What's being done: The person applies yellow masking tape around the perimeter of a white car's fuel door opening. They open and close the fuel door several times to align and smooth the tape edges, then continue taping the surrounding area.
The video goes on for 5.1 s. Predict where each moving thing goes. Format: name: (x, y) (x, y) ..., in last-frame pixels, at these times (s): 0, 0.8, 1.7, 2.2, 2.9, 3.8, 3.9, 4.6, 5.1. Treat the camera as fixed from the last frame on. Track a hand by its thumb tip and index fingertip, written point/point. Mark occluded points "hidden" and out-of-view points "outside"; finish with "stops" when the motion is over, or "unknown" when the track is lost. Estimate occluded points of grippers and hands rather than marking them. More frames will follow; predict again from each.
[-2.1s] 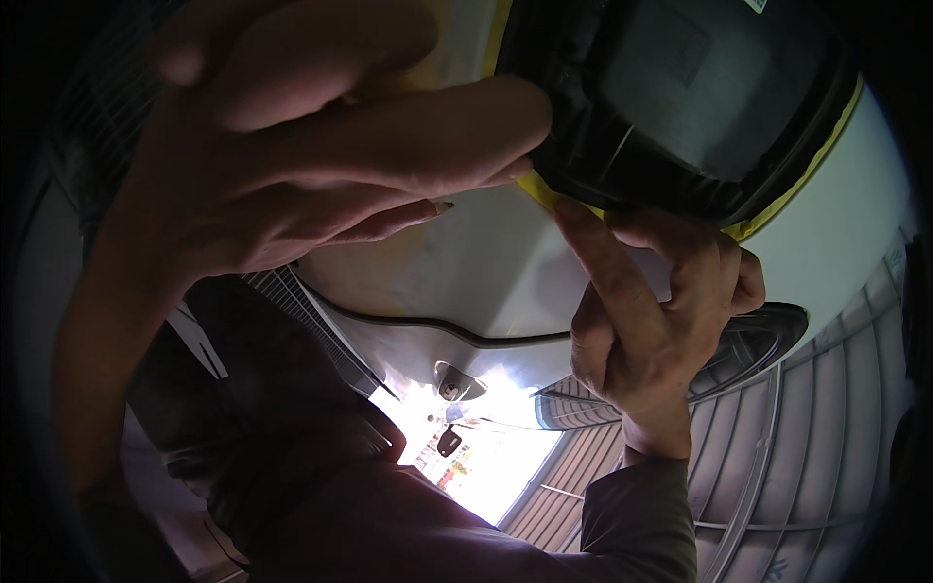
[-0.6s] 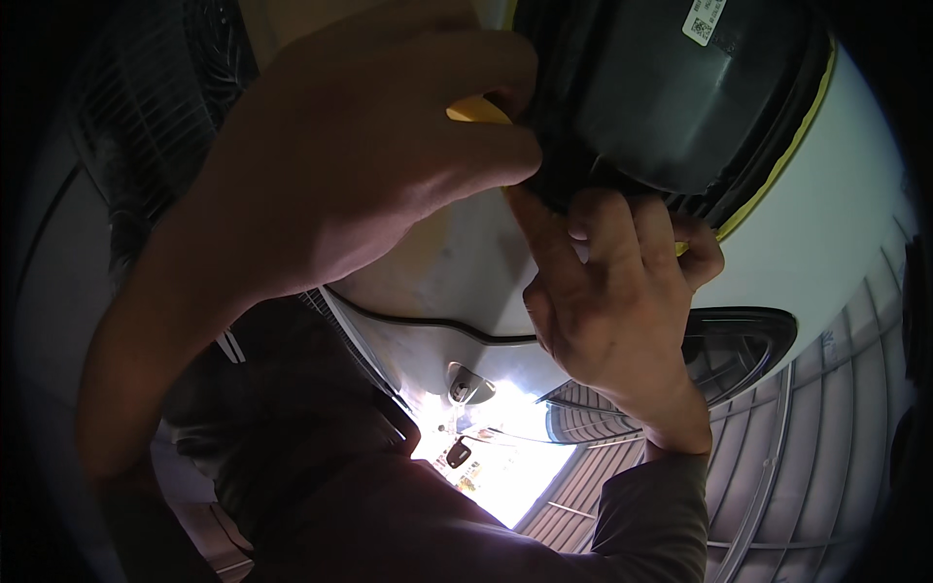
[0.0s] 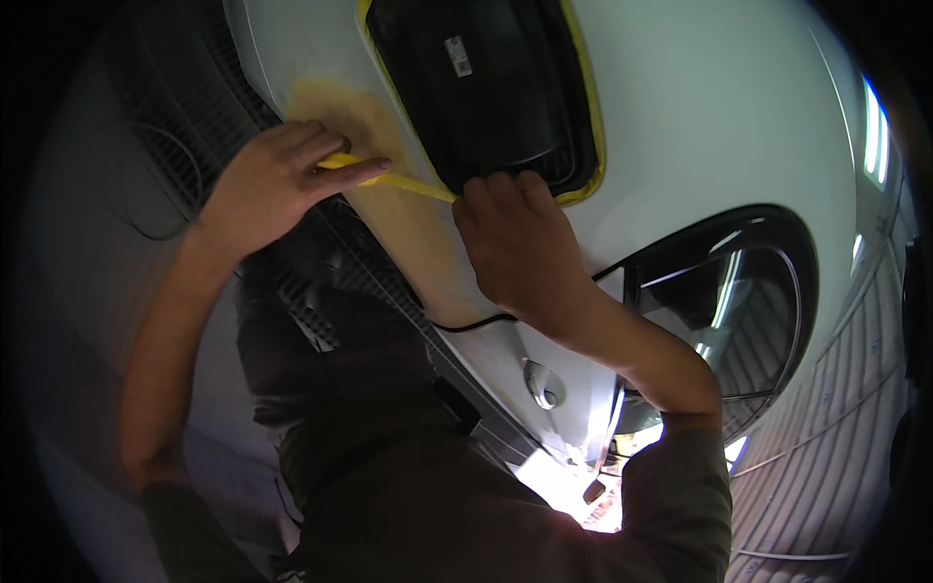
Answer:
yellow masking tape roll: (337, 162) (341, 168) (395, 172) (414, 170) (415, 169) (416, 163) (416, 161) (428, 159) (356, 77)
left hand: (327, 178)/(377, 162) (344, 179)/(386, 165) (531, 249)/(534, 287) (489, 226)/(471, 274) (477, 229)/(448, 272) (479, 216)/(440, 260) (477, 217)/(437, 260) (473, 199)/(425, 262) (463, 192)/(416, 269)
right hand: (486, 240)/(485, 219) (364, 168)/(360, 178) (406, 167)/(423, 187) (427, 148)/(438, 174) (429, 148)/(442, 174) (439, 145)/(447, 168) (439, 143)/(447, 166) (441, 132)/(453, 179) (374, 43)/(401, 94)

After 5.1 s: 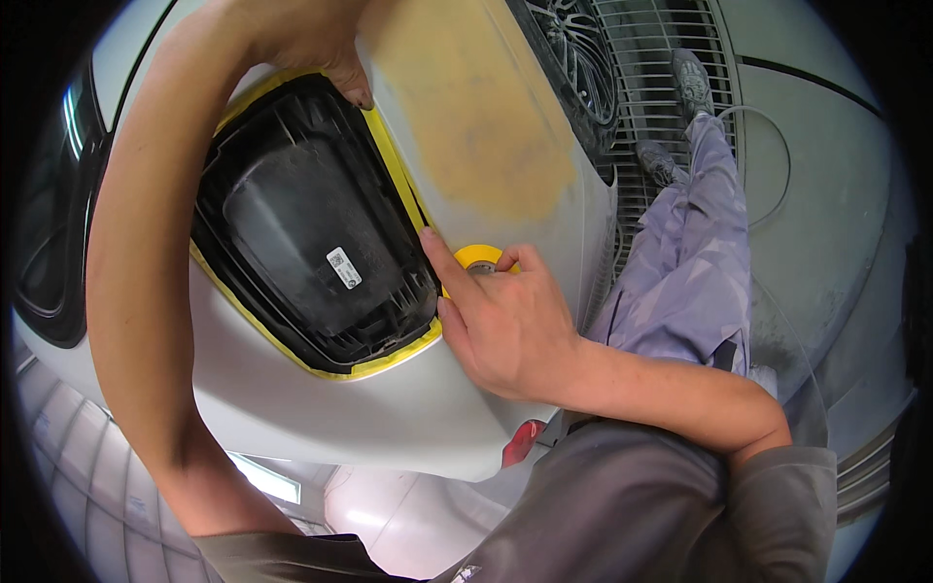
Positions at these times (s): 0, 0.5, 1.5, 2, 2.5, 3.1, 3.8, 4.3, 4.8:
yellow masking tape roll: (477, 270) (485, 261) (484, 252) (461, 280) (495, 311) (507, 276) (471, 301) (502, 328) (497, 384)
left hand: (353, 97)/outside (377, 134)/outside (391, 150)/(475, 6) (412, 150)/(499, 45) (360, 368)/(315, 338) (542, 302)/(494, 292) (489, 266)/(464, 297) (423, 180)/(456, 251) (342, 195)/(411, 234)
right hand: (451, 307)/(432, 237) (460, 299)/(432, 228) (454, 290)/(442, 225) (446, 322)/(420, 258) (473, 306)/(481, 267) (494, 241)/(514, 239) (485, 334)/(512, 338) (493, 347)/(502, 334) (496, 388)/(516, 375)

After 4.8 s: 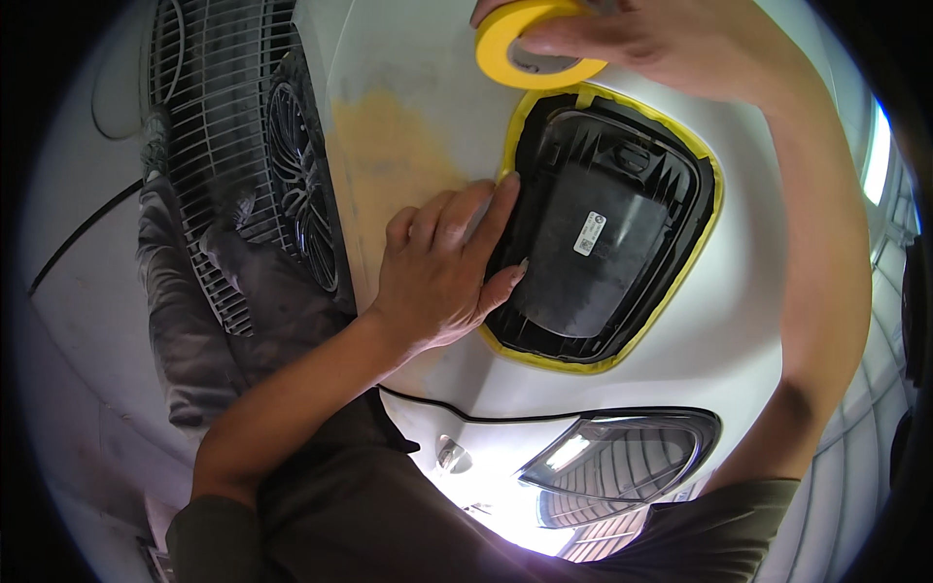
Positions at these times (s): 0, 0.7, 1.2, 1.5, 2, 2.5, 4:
yellow masking tape roll: (541, 44) (613, 33) (623, 32) (616, 28) (613, 28) (608, 30) (745, 157)
left hand: (519, 268)/(507, 188) (543, 258)/(512, 180) (553, 241)/(518, 151) (540, 219)/(518, 137) (518, 160)/(467, 82) (540, 209)/(525, 138) (537, 187)/(535, 109)
right hand: (545, 50)/(504, 20) (606, 13)/outside (617, 12)/outside (614, 15)/outside (608, 21)/outside (602, 27)/(572, 1) (709, 157)/(690, 124)

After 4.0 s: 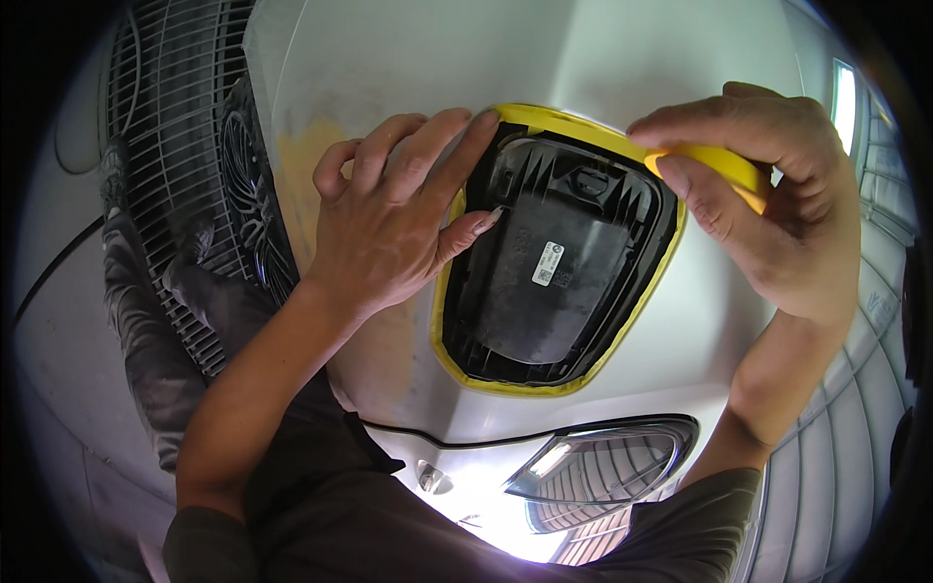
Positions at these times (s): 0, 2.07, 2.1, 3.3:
yellow masking tape roll: (714, 173) (685, 242) (684, 242) (690, 352)
left hand: (491, 212)/(485, 129) (581, 163)/(630, 50) (587, 165)/(634, 54) (585, 154)/(653, 68)
right hand: (674, 175)/(653, 141) (634, 211)/(646, 210) (632, 212)/(644, 211) (675, 327)/(700, 310)

